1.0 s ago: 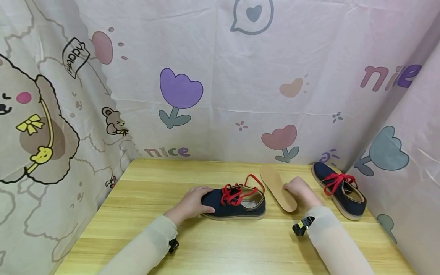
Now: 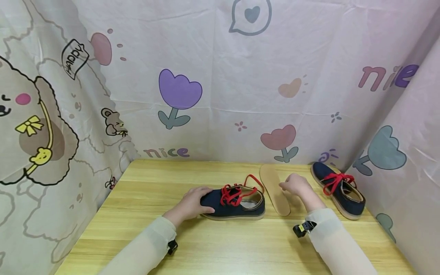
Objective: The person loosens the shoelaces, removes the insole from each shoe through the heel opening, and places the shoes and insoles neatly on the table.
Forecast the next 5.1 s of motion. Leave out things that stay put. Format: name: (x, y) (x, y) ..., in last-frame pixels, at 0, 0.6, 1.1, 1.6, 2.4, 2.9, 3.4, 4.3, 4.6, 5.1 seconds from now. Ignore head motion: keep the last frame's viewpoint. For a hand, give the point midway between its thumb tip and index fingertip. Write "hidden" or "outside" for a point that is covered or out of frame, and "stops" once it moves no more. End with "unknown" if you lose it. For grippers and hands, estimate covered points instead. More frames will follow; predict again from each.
right hand: (280, 190) (271, 191) (262, 194) (257, 196) (257, 207) (252, 199) (251, 205) (244, 204) (244, 205) (238, 209)

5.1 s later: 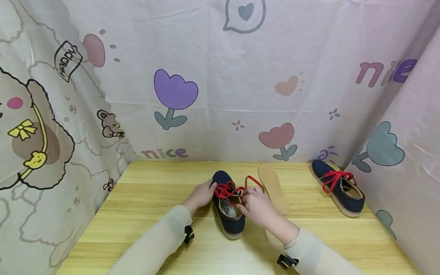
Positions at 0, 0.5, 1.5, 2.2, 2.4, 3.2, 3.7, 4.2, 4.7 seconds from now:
navy shoe with red laces: (228, 205) (224, 204) (225, 204) (226, 205) (226, 205) (220, 202) (204, 201) (186, 199) (168, 199)
left hand: (210, 182) (212, 179) (213, 178) (232, 185) (235, 186) (228, 192) (211, 190) (192, 187) (174, 187)
right hand: (236, 209) (231, 211) (237, 203) (247, 195) (249, 193) (260, 185) (270, 183) (282, 181) (293, 178)

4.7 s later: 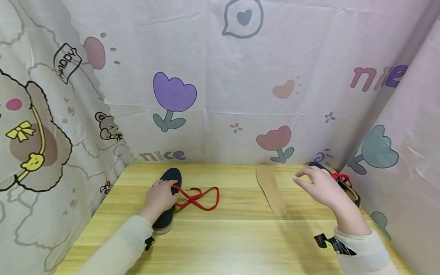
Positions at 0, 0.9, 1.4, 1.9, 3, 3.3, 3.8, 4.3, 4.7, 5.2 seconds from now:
navy shoe with red laces: (166, 201) (146, 200) (138, 199) (133, 198) (129, 196) stops
left hand: (172, 189) (151, 188) (144, 187) (138, 187) (133, 186) (135, 185) (132, 184) (143, 184) (154, 187) (168, 191)
right hand: (291, 179) (309, 178) (316, 176) (320, 172) (328, 172) (331, 174) (333, 176) stops

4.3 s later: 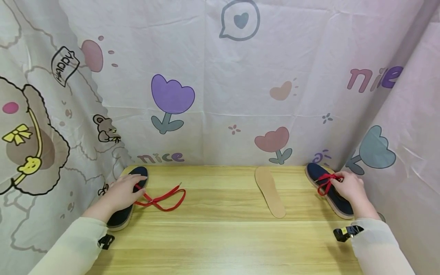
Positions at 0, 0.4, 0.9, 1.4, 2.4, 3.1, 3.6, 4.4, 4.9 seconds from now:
navy shoe with red laces: (331, 191) (331, 191) (331, 191) (331, 191) (331, 190) (329, 189) (326, 191) (317, 192) (307, 191)
left hand: (141, 186) (152, 189) (167, 193) (182, 200) (202, 206) (216, 203) (220, 200) (226, 195) (227, 190)
right hand: (333, 180) (333, 181) (333, 179) (331, 178) (329, 187) (329, 188) (328, 190) (321, 190) (310, 188)

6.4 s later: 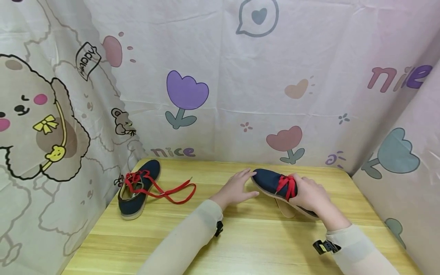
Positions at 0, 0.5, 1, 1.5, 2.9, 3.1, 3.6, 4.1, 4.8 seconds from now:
navy shoe with red laces: (287, 192) (279, 195) (274, 197) (266, 199) (241, 207) (239, 207) (238, 207) stops
left hand: (254, 183) (259, 187) (255, 191) (248, 195) (226, 207) (224, 207) (221, 208) (220, 206) (215, 208)
right hand: (287, 191) (279, 194) (273, 197) (265, 200) (239, 208) (236, 207) (234, 209) (249, 205) (250, 207)

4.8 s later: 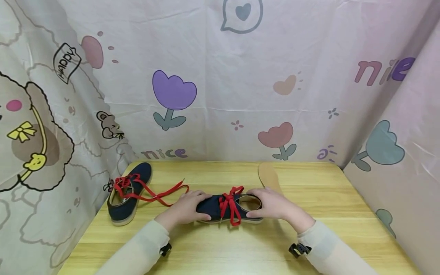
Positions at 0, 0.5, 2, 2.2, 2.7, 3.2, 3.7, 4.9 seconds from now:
right hand: (243, 207) (243, 206) (225, 195) (221, 197) (222, 192) (227, 172) (228, 181) (226, 175)

